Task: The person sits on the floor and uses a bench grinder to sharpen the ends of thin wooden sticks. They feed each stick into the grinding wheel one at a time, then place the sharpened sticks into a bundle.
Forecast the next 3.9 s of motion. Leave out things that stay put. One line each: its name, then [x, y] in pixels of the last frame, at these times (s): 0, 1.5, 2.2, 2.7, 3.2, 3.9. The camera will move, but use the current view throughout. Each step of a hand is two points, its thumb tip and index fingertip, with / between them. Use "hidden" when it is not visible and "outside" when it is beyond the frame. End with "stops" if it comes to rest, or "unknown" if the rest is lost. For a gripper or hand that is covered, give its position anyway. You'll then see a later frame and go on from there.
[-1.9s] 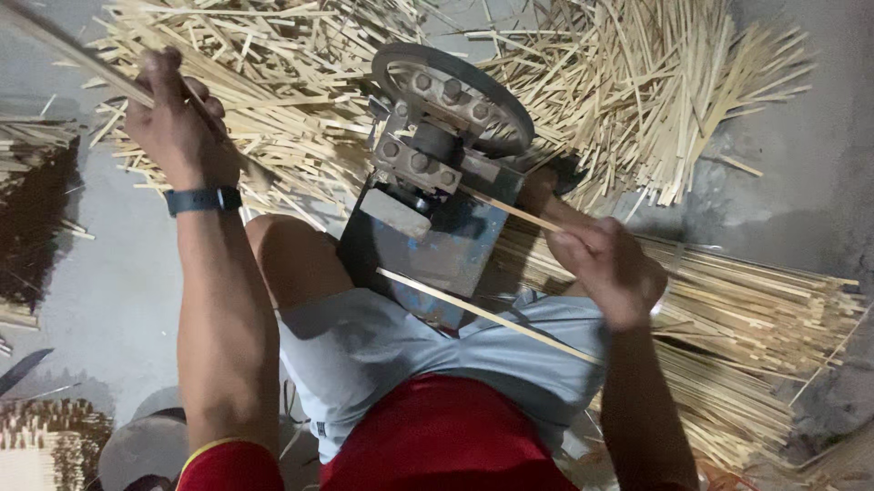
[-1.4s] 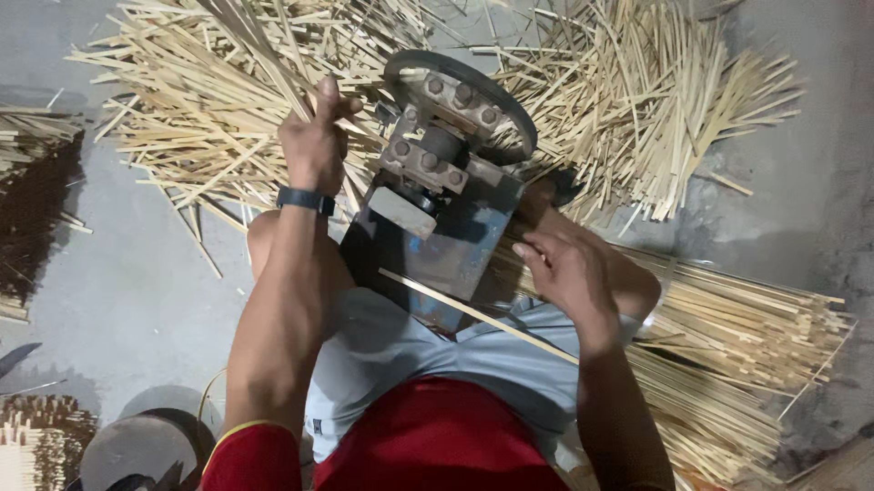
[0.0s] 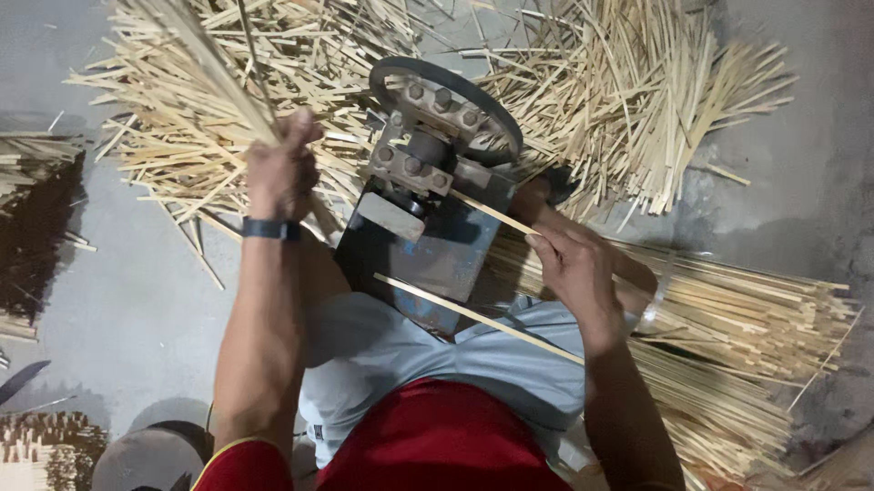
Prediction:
small bunch of thin wooden sticks: [239, 102] [251, 110] [277, 116] [479, 186] [710, 157] hidden
thin wooden stick: [481, 318] [518, 225] hidden hidden hidden hidden
left hand: [304, 109]/[311, 130] [309, 112]/[321, 132] [335, 126]/[343, 136] [447, 269]/[463, 253] [654, 329]/[662, 261] [670, 368]/[690, 343]
right hand: [535, 240]/[539, 229] [547, 238]/[554, 244] [518, 277]/[519, 269] [528, 300]/[532, 262] [767, 183]/[763, 176] [716, 367]/[701, 436]

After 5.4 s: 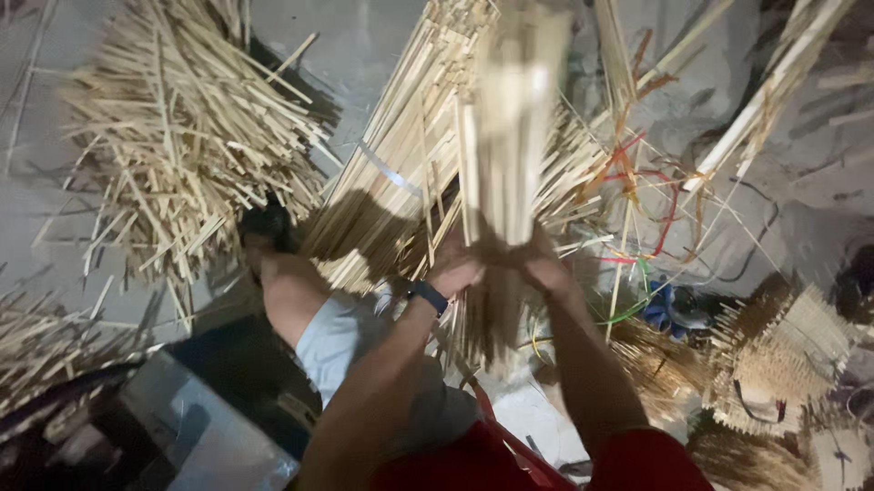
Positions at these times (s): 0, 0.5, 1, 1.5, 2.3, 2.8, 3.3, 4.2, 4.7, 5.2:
large bundle of wooden sticks: [508, 198] [214, 477] [264, 444] [258, 440] stops
left hand: [502, 226]/[504, 204] [292, 448]/[301, 382] [264, 472]/[290, 430] outside outside outside outside outside outside outside
right hand: [491, 240]/[500, 208] [322, 435]/[261, 391] [260, 459]/[231, 411] [255, 420]/[223, 426] [171, 399]/[190, 375] [228, 431]/[229, 417] [267, 305]/[265, 304] [171, 382]/[207, 351] [192, 418]/[193, 404] [235, 407]/[235, 400]

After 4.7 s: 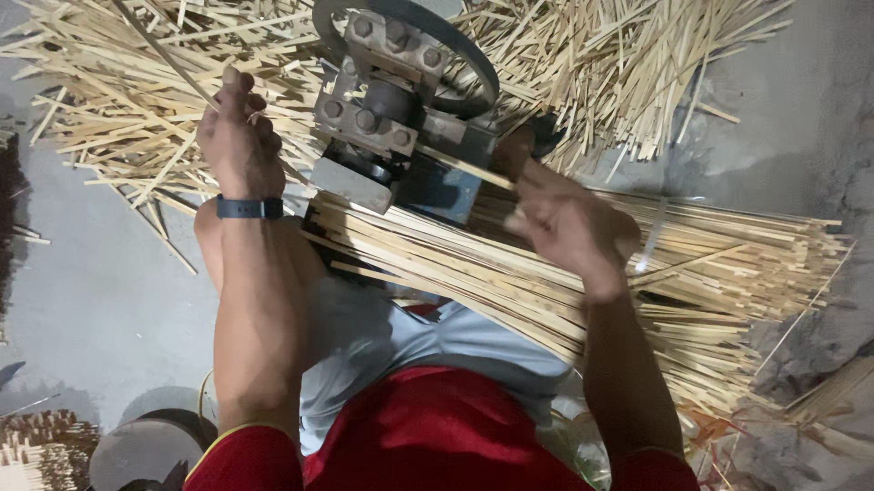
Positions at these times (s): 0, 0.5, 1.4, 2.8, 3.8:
small bunch of thin wooden sticks: [205, 95] [216, 92] [222, 89] [221, 89] [228, 91]
left hand: [230, 69]/[249, 85] [239, 73]/[254, 82] [248, 71]/[258, 86] stops
right hand: [512, 220]/[515, 211] [555, 262]/[555, 257] [511, 251]/[513, 247] [599, 257]/[602, 250] [546, 238]/[549, 232]

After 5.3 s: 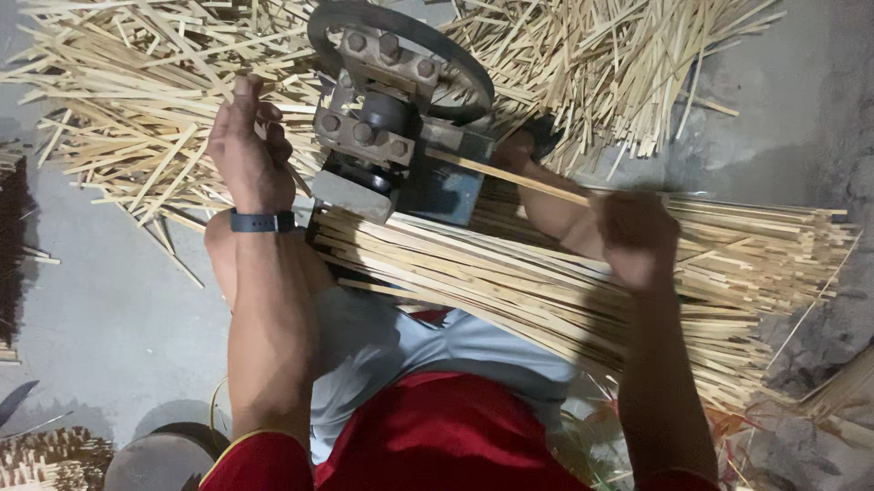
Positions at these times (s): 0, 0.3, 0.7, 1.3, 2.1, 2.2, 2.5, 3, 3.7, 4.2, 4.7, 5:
small bunch of thin wooden sticks: [229, 95] [231, 95] [231, 96] [234, 102] [244, 98] [241, 98] [201, 61] [229, 81] [149, 67] [231, 97] [194, 71] [216, 82]
thin wooden stick: [519, 180] [504, 169] hidden hidden hidden hidden hidden hidden hidden hidden hidden hidden
thin wooden stick: hidden hidden hidden hidden [495, 185] [455, 170] hidden hidden hidden hidden hidden hidden
thin wooden stick: hidden hidden hidden hidden hidden hidden [525, 195] [478, 180] hidden hidden hidden hidden
thin wooden stick: hidden hidden hidden hidden hidden hidden hidden hidden [503, 219] [490, 184] hidden hidden
thin wooden stick: hidden hidden hidden hidden hidden hidden hidden hidden hidden hidden [514, 196] [490, 180]
left hand: [240, 82]/[258, 86] [221, 82]/[256, 80] [234, 89]/[250, 71] [239, 88]/[254, 75] [261, 76]/[278, 90] [262, 78]/[281, 84] [200, 51]/[236, 51] [239, 59]/[267, 78] [150, 61]/[197, 58] [252, 66]/[271, 83] [202, 65]/[230, 60] [226, 58]/[251, 72]
right hand: [593, 214]/[589, 209] [510, 221]/[506, 215] [531, 240]/[532, 234] [543, 249]/[547, 245] [536, 223]/[546, 223] [531, 253]/[540, 243] [580, 223]/[583, 221] [503, 204]/[512, 173] [584, 233]/[584, 234] [518, 209]/[524, 202] [595, 222]/[594, 215] [542, 207]/[536, 189]

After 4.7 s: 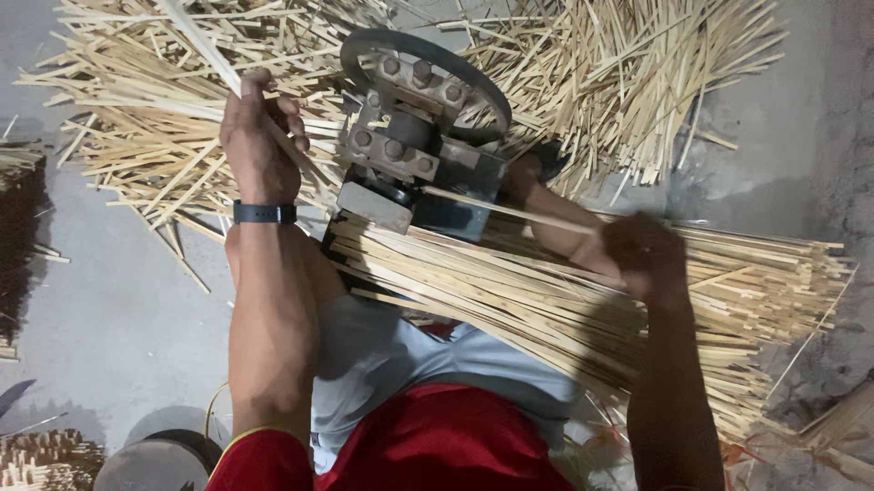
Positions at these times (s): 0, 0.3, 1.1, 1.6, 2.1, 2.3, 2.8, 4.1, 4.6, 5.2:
small bunch of thin wooden sticks: [235, 85] [254, 96] [235, 94] [246, 102] [249, 102] [249, 101] [250, 101] [197, 96] [220, 108] [93, 176]
thin wooden stick: [526, 215] [504, 199] hidden hidden hidden hidden hidden hidden hidden hidden
thin wooden stick: hidden hidden hidden [514, 245] [494, 200] hidden hidden hidden hidden hidden
left hand: [243, 79]/[268, 76] [267, 74]/[286, 88] [247, 74]/[272, 88] [262, 79]/[276, 92] [264, 77]/[279, 93] [267, 78]/[278, 94] [268, 80]/[277, 99] [217, 88]/[242, 88] [240, 80]/[252, 86] [100, 126]/[77, 110]
right hand: [603, 244]/[603, 237] [554, 226]/[548, 209] [522, 212]/[523, 200] [585, 247]/[576, 243] [514, 237]/[520, 226] [515, 260]/[516, 255] [607, 229]/[616, 232] [530, 223]/[536, 212] [513, 237]/[520, 229] [617, 230]/[616, 228]

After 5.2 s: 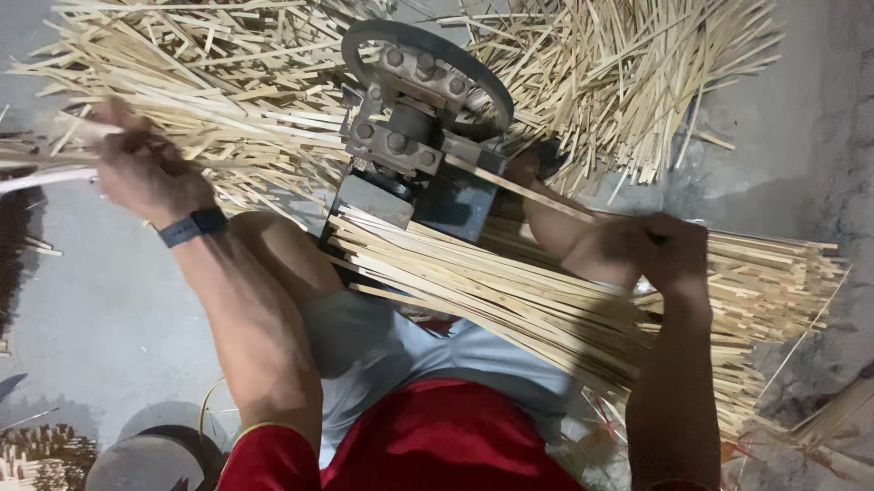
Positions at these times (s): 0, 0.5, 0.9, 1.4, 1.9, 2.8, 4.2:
small bunch of thin wooden sticks: [89, 166] [247, 88] [160, 88] [186, 91] [230, 91] [182, 94] [220, 95]
thin wooden stick: [533, 195] [464, 178] hidden hidden hidden hidden hidden
thin wooden stick: hidden hidden hidden [529, 222] [502, 198] hidden hidden
left hand: [96, 115]/[73, 99] [280, 81]/[298, 103] [179, 68]/[215, 66] [213, 66]/[252, 79] [272, 75]/[282, 88] [197, 74]/[238, 83] [243, 84]/[251, 81]
right hand: [616, 227]/[616, 226] [518, 252]/[519, 238] [550, 263]/[551, 258] [633, 247]/[630, 244] [576, 220]/[579, 225] [649, 220]/[666, 251] [611, 241]/[614, 239]

